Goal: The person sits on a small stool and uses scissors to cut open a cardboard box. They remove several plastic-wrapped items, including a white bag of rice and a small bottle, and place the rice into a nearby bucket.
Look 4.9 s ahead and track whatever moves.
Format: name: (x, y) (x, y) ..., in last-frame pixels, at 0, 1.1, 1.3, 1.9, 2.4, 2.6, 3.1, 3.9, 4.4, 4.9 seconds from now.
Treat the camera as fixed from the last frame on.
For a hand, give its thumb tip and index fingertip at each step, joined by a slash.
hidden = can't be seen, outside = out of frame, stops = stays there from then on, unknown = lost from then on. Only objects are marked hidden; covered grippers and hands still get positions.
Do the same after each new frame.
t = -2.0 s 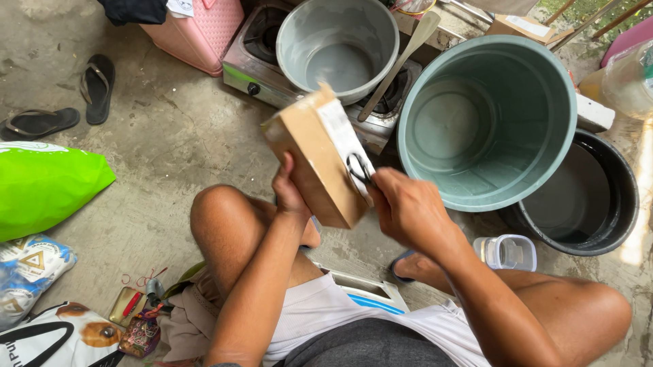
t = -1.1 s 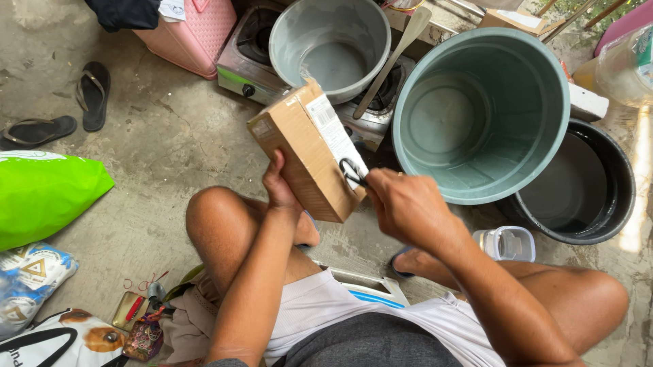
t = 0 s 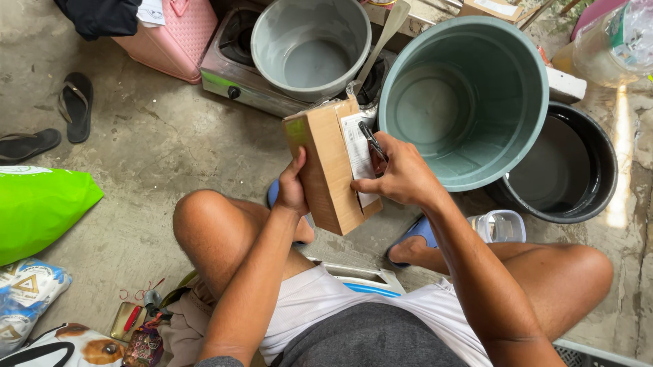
brown cardboard box: (333, 163) (336, 164) (336, 164) (331, 160) (324, 151) (319, 146) (341, 167) (354, 164) (356, 176) (367, 181)
black-handled scissors: (373, 143) (360, 177) (381, 165) (363, 155) (361, 183) (389, 145) (368, 150) (399, 186) (390, 196) (421, 196)
small blue bottle with red cap: hidden hidden hidden hidden hidden hidden hidden (372, 183) (372, 194) (380, 200)
white bag of rice marked F2: hidden hidden hidden hidden hidden hidden hidden (360, 162) (359, 176) (365, 185)
left hand: (299, 148)/(326, 141) (353, 175)/(313, 146) (349, 172)/(307, 146) (351, 169)/(304, 145) (336, 161)/(293, 140) (330, 156)/(286, 134) (351, 179)/(311, 145) (343, 169)/(330, 141) (351, 172)/(334, 169) (353, 185)/(339, 176)
right hand: (355, 185)/(376, 159) (358, 183)/(367, 147) (369, 180)/(386, 166) (364, 169)/(377, 168) (370, 191)/(379, 189) (376, 169)/(391, 160) (375, 163)/(379, 161) (391, 195)/(400, 204) (395, 210)/(392, 206) (401, 207)/(403, 212)

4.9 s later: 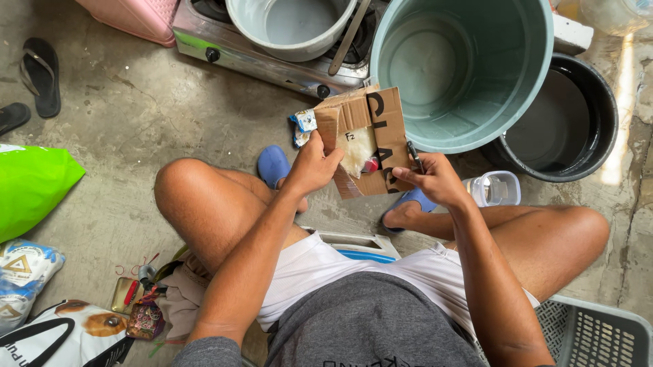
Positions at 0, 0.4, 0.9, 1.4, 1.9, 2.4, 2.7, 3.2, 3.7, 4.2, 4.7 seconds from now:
brown cardboard box: (357, 145) (353, 179) (374, 225) (372, 230) (343, 165) (314, 206) (260, 201) (235, 204) (246, 204) (269, 217) (265, 217)
black-handled scissors: (414, 158) (428, 164) (377, 174) (410, 158) (397, 181) (368, 175) (349, 158) (314, 175) (360, 160) (331, 157) (352, 160)
small blue bottle with red cap: (371, 164) (350, 201) (367, 251) (366, 256) (340, 235) (301, 205) (269, 180) (250, 182) (266, 181) (294, 197) (279, 192)
white bag of rice marked F2: (355, 149) (350, 183) (372, 226) (366, 234) (342, 164) (304, 187) (241, 192) (219, 196) (241, 203) (268, 223) (261, 220)
left hand: (342, 149)/(328, 141) (341, 183)/(314, 129) (359, 232)/(346, 164) (348, 235)/(337, 191) (330, 176)/(300, 148) (360, 262)/(347, 218) (319, 248)/(291, 203) (309, 239)/(283, 206) (309, 237)/(297, 233) (308, 271)/(305, 254) (235, 232)/(168, 209)
right hand: (393, 170)/(395, 176) (416, 182)/(427, 169) (389, 183)/(398, 172) (412, 182)/(431, 176) (373, 200)/(379, 165) (358, 194)/(348, 190) (355, 174)/(352, 177) (313, 183)/(329, 176) (338, 189)/(342, 162) (292, 195)/(319, 157) (327, 188)/(329, 166)

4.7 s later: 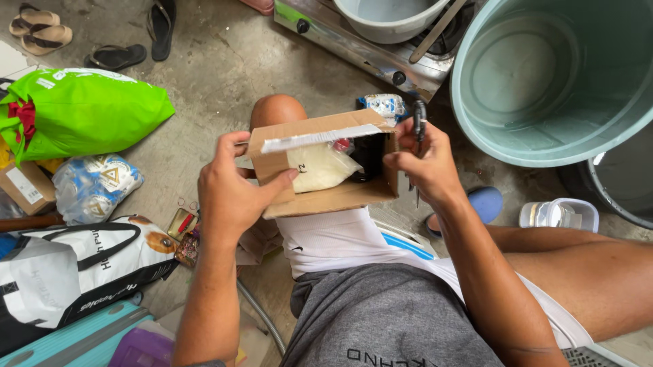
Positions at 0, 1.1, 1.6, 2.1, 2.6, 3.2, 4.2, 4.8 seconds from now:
brown cardboard box: (323, 165) (317, 155) (296, 141) (301, 145) (300, 149) (290, 140) (419, 173) (406, 149)
black-handled scissors: (419, 133) (410, 107) (384, 122) (384, 138) (383, 130) (375, 139) (460, 172) (421, 184)
small blue bottle with red cap: (342, 145) hidden (314, 124) (316, 126) (320, 127) (310, 116) (423, 164) (407, 144)
white bag of rice marked F2: (319, 167) (307, 171) (290, 160) (295, 163) (302, 161) (277, 145) (418, 174) (401, 150)
left hand: (295, 171)/(246, 133) (239, 181)/(248, 135) (228, 136)/(220, 120) (262, 137)/(253, 116) (318, 248)/(275, 146) (289, 192)/(292, 170) (408, 198)/(409, 159) (406, 163)/(405, 130)
right hand: (388, 155)/(395, 135) (390, 103)/(383, 108) (365, 150)/(354, 102) (370, 182)/(355, 99) (361, 162)/(351, 101) (351, 153)/(352, 100) (443, 169)/(451, 151) (421, 205)/(439, 204)

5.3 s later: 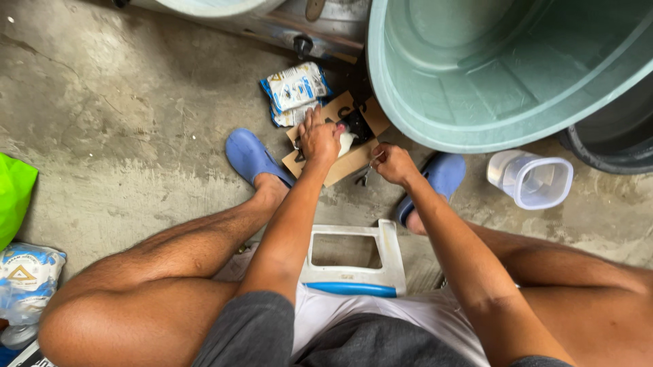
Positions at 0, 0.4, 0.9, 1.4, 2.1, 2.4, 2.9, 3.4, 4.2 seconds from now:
small blue bottle with red cap: (341, 127) (331, 124) (293, 198) (313, 304) (331, 303) (335, 269) (301, 250) (282, 238) (284, 226)
small clear plastic wrapper: hidden (334, 126) (308, 201) (328, 307) (326, 305) (335, 271) (306, 256) (283, 283) (280, 219)
left hand: (348, 122)/(341, 125) (310, 104)/(315, 108) (264, 194)/(279, 181) (279, 279)/(316, 272) (338, 310)/(332, 272) (338, 290)/(335, 245) (296, 226)/(308, 227) (229, 224)/(301, 197) (266, 209)/(288, 199)
right hand: (360, 157)/(364, 146) (329, 132)/(327, 109) (344, 210)/(338, 210) (356, 338)/(354, 338) (357, 326)/(350, 316) (349, 283)/(348, 263) (314, 288)/(318, 284) (317, 337)/(324, 333) (287, 246)/(301, 239)

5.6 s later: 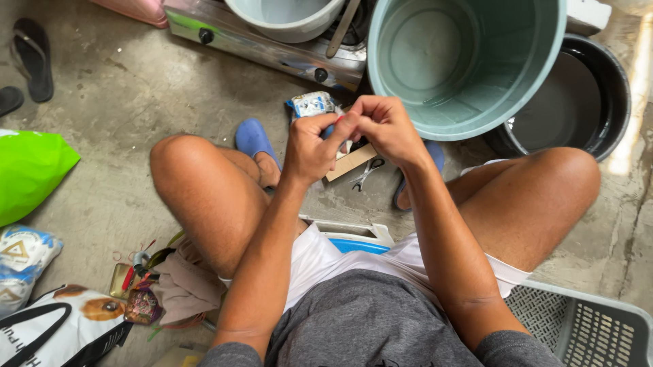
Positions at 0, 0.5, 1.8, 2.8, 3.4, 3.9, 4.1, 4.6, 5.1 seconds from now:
brown cardboard box: (350, 158) (350, 158) (350, 158) (350, 158) (350, 158) (350, 158) (350, 158) (338, 158) (328, 158)
small blue bottle with red cap: (333, 126) (345, 133) (284, 96) stops
small clear plastic wrapper: (338, 118) (336, 120) (272, 146) (346, 133) hidden hidden hidden hidden hidden
left hand: (351, 118)/(351, 140) (329, 123)/(336, 133) (269, 147)/(278, 138) (342, 167)/(339, 170) (344, 163)/(337, 166) (340, 165)/(328, 165) (337, 167)/(325, 167) (310, 140)/(310, 144) (295, 146)/(283, 155)
right hand: (346, 116)/(347, 122) (356, 120)/(360, 120) (273, 96)/(273, 80) (340, 130)/(345, 126) (336, 162)/(335, 135) (337, 146)/(333, 141) (338, 141)/(334, 137) (330, 143)/(325, 137) (338, 150)/(332, 144)

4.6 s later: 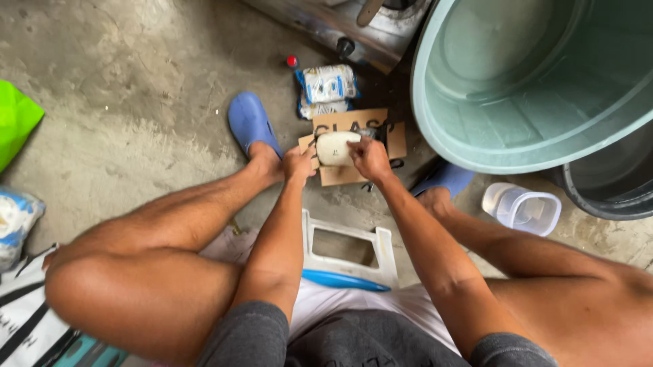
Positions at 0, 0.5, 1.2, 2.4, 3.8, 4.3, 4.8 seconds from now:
brown cardboard box: (351, 148) (339, 142) (338, 150) stops
black-handled scissors: (368, 186) (368, 186) (368, 186) (368, 186) (384, 174) (383, 176) (387, 183)
white bag of rice marked F2: (337, 149) (342, 165) (354, 163) (378, 273) (217, 115) (228, 115) (271, 123)
left hand: (320, 134)/(319, 136) (300, 133)/(286, 138) (336, 167)/(331, 160) (365, 212)/(391, 207) (156, 83)/(168, 77) (181, 79)/(193, 82) (225, 71)/(233, 78)
right hand: (343, 145)/(339, 135) (352, 161)/(346, 151) (378, 144)/(369, 128) (380, 205)/(381, 196) (363, 188)/(394, 158) (371, 183)/(400, 158) (375, 187)/(386, 180)

